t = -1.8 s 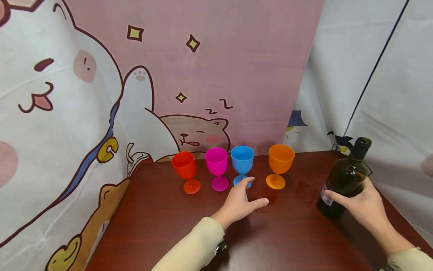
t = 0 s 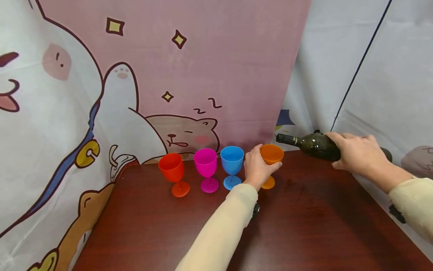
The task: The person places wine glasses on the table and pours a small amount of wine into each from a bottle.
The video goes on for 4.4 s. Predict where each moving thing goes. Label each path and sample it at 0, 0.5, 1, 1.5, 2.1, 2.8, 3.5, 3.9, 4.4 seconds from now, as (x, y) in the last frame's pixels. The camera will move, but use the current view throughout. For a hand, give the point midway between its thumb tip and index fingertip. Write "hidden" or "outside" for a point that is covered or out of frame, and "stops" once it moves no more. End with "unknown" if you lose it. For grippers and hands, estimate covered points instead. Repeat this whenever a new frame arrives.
dark green wine bottle: (329, 148) (333, 147) (336, 147) (337, 146) (338, 145) (336, 145) (326, 153) (317, 158) (319, 164)
right hand: (336, 149) (339, 150) (341, 149) (341, 149) (340, 148) (339, 148) (333, 155) (318, 161) (319, 168)

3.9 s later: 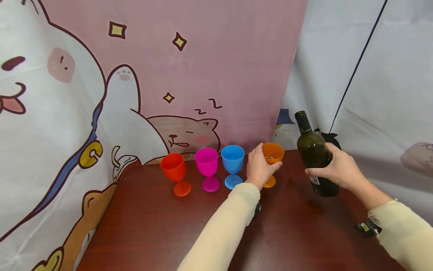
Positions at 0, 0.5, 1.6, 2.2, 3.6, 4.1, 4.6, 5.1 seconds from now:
dark green wine bottle: (316, 157) (318, 162) (323, 172) (325, 174) (298, 163) (298, 160) (303, 158) (302, 157)
blue plastic goblet: (233, 165) (233, 165) (233, 165) (236, 168) (235, 186) stops
left hand: (277, 153) (275, 154) (239, 153) (240, 156) (240, 175) (239, 174) unknown
right hand: (317, 159) (318, 166) (324, 176) (325, 177) (303, 162) (302, 161) stops

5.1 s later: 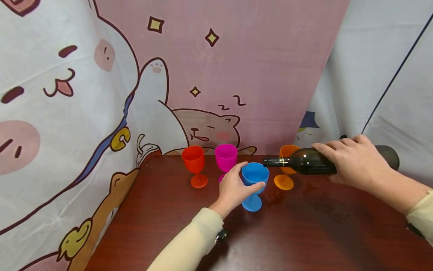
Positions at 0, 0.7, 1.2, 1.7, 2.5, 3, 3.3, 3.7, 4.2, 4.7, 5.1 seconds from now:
dark green wine bottle: (326, 160) (324, 159) (324, 159) (323, 161) (296, 179) (307, 175) (321, 178) (337, 186) (341, 187) stops
right hand: (328, 161) (326, 160) (325, 160) (325, 161) (302, 182) (307, 178) (321, 183) (338, 188) (340, 191) stops

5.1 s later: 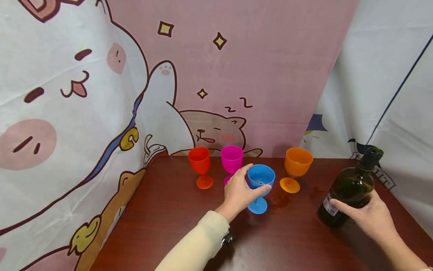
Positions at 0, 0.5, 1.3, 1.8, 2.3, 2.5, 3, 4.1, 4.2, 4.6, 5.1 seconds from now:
blue plastic goblet: (260, 185) (260, 185) (261, 181) (263, 177) (264, 172) (263, 169) (264, 166) stops
left hand: (266, 175) (265, 175) (266, 172) (268, 166) (269, 161) (268, 159) (269, 157) (269, 156) (269, 156) (268, 155) (271, 157)
right hand: (347, 196) (352, 187) stops

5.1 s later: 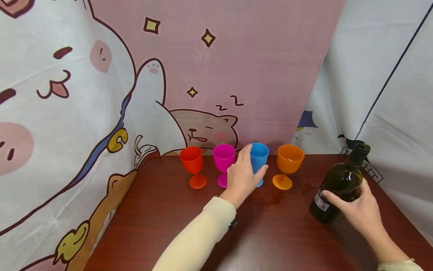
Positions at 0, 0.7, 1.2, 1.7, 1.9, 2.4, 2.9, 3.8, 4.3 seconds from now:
magenta plastic goblet: (224, 163) (224, 163) (224, 163) (225, 163) (225, 163) (227, 163) (227, 164) (228, 172) (227, 179)
left hand: (262, 155) (223, 162) (227, 158) (227, 155) (228, 154) (230, 155) (230, 156) (231, 164) (231, 172)

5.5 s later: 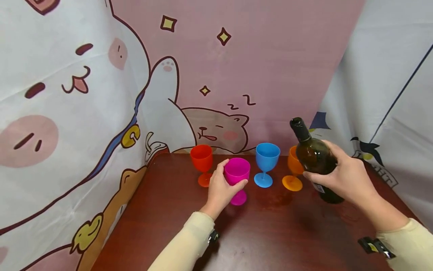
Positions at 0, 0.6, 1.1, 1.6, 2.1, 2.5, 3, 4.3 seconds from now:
dark green wine bottle: (318, 161) (305, 154) (302, 152) (302, 153) (298, 156) (299, 157) (302, 159) (302, 160)
right hand: (318, 159) (302, 151) (299, 149) (299, 153) (293, 157) (293, 159) (294, 163) (295, 166)

